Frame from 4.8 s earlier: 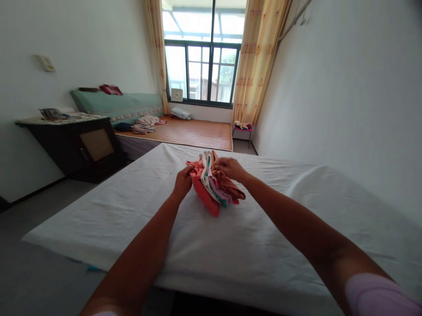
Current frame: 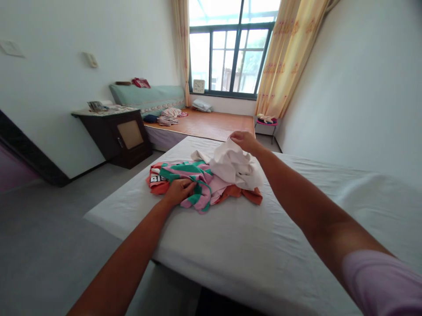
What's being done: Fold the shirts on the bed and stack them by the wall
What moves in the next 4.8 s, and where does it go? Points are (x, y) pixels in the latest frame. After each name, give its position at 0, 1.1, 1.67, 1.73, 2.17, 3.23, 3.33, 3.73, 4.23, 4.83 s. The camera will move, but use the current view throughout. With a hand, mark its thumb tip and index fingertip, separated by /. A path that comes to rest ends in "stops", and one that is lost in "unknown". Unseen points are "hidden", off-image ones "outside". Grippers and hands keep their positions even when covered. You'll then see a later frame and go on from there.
coral printed T-shirt: (158, 178) (158, 178) (187, 143) (188, 148) (190, 179) (199, 163) (199, 162) (203, 168) (278, 163) (295, 189)
pink and green striped shirt: (190, 181) (219, 160) (219, 160) (219, 160) (219, 160) (219, 160) (219, 160) (219, 160) (219, 160) (222, 152)
white shirt: (231, 163) (226, 162) (218, 135) (211, 140) (169, 172) stops
light pink shirt: (218, 187) (218, 187) (218, 187) (218, 187) (218, 187) (216, 190) (216, 190) (213, 186) (208, 178) (201, 166)
rust orange shirt: (241, 194) (241, 194) (236, 154) (239, 142) (232, 125) (226, 154) stops
left hand: (194, 181)/(190, 189) (171, 152)/(169, 153) (167, 119)/(175, 120) unknown
right hand: (233, 141)/(231, 136) (239, 166)/(240, 160) (237, 133)/(234, 131) (240, 124)/(236, 122) (241, 83)/(233, 82) unknown

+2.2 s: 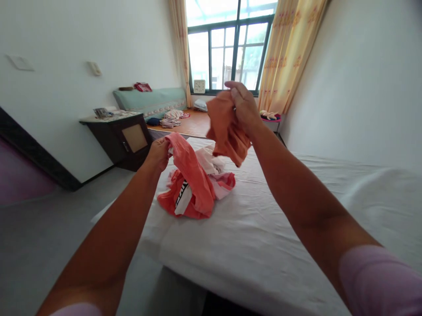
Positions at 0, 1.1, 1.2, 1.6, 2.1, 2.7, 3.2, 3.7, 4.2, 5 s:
coral printed T-shirt: (189, 183) (198, 165) (199, 164) (203, 170) (280, 162) (298, 188) (301, 189) (304, 189) (298, 203) (281, 184)
pink and green striped shirt: (215, 163) (215, 163) (215, 163) (215, 163) (215, 163) (214, 153) (206, 155) stops
light pink shirt: (223, 183) (217, 191) (217, 192) (213, 187) (208, 180) (199, 168) (196, 175) stops
rust orange shirt: (228, 127) (226, 155) stops

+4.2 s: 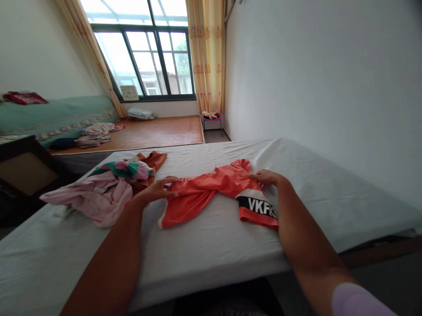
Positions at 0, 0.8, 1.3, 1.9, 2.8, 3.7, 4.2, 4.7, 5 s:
coral printed T-shirt: (218, 186) (204, 175) (205, 180) (203, 177) (208, 182) (218, 179) (204, 178) (201, 175) (204, 175)
left hand: (177, 196)/(180, 186) (154, 171)/(154, 169) (178, 190)/(174, 183) (158, 185)/(161, 182) (164, 181)/(164, 181) (163, 180)/(165, 179) (172, 194)/(177, 180) (169, 185)/(171, 179) (170, 196)/(171, 187)

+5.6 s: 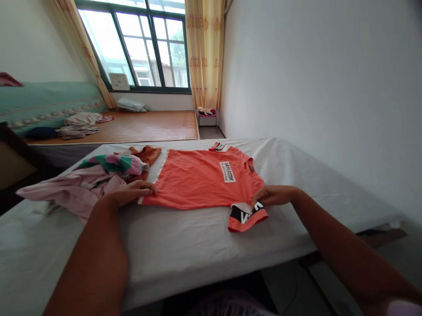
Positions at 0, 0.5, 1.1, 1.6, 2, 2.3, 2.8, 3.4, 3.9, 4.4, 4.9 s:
coral printed T-shirt: (204, 179) (208, 168) (209, 168) (206, 172) (208, 174) (208, 174) (209, 173) (206, 174) (208, 174) (207, 175) (211, 177)
left hand: (153, 193)/(153, 192) (155, 170)/(156, 167) (165, 178)/(168, 170) (159, 186)/(163, 176) (162, 184)/(164, 178) (169, 181)/(171, 179) (173, 176)/(178, 171) (188, 186)/(187, 177) (184, 184)/(184, 177) (181, 182)/(180, 175) (178, 181)/(180, 177)
right hand: (260, 206)/(253, 210) (247, 159)/(247, 162) (248, 167)/(246, 157) (254, 181)/(248, 179) (258, 170)/(261, 176) (244, 172)/(246, 169) (243, 166)/(240, 161) (243, 171)/(240, 168) (238, 153)/(240, 150) (227, 150)/(229, 150) (254, 162)/(250, 166)

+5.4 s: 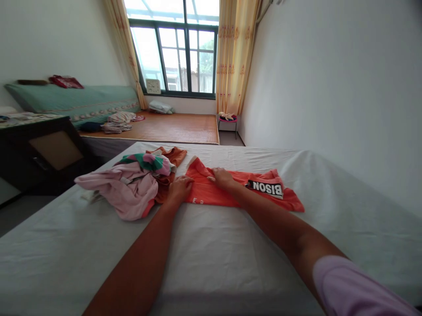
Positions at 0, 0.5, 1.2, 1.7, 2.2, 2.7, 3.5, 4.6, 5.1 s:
left hand: (190, 184)/(193, 181) (189, 183)/(194, 170) (187, 176)/(189, 167) (184, 173)/(185, 170) (198, 182)/(197, 178) (197, 181)/(197, 178) (197, 182)/(197, 178) (196, 182)/(190, 176) unknown
right hand: (210, 179)/(210, 174) (241, 180)/(234, 177) (289, 181)/(287, 181) (279, 183)/(280, 190) (271, 185)/(268, 182) (280, 174)/(272, 169) (266, 177)/(262, 173) (276, 182)/(272, 177) (284, 179)/(278, 177)

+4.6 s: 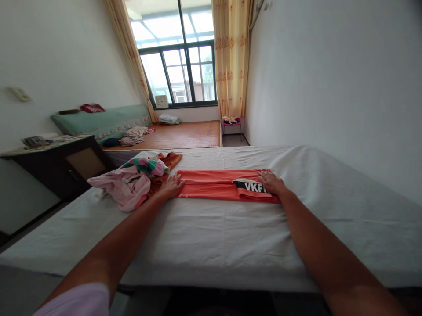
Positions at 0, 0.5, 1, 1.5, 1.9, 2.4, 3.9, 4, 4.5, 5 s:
coral printed T-shirt: (226, 186) (224, 184) (227, 183) (238, 184) (241, 184) (251, 185) (247, 183) (247, 184) (284, 154) (306, 170)
right hand: (259, 177)/(258, 173) (266, 174)/(263, 172) (276, 171)/(272, 169) (276, 171)/(271, 169) (275, 171)/(270, 169) (267, 163)/(261, 173) (254, 177)/(255, 171) (254, 177)/(254, 172) (291, 155)/(290, 150) (311, 173)/(333, 168)

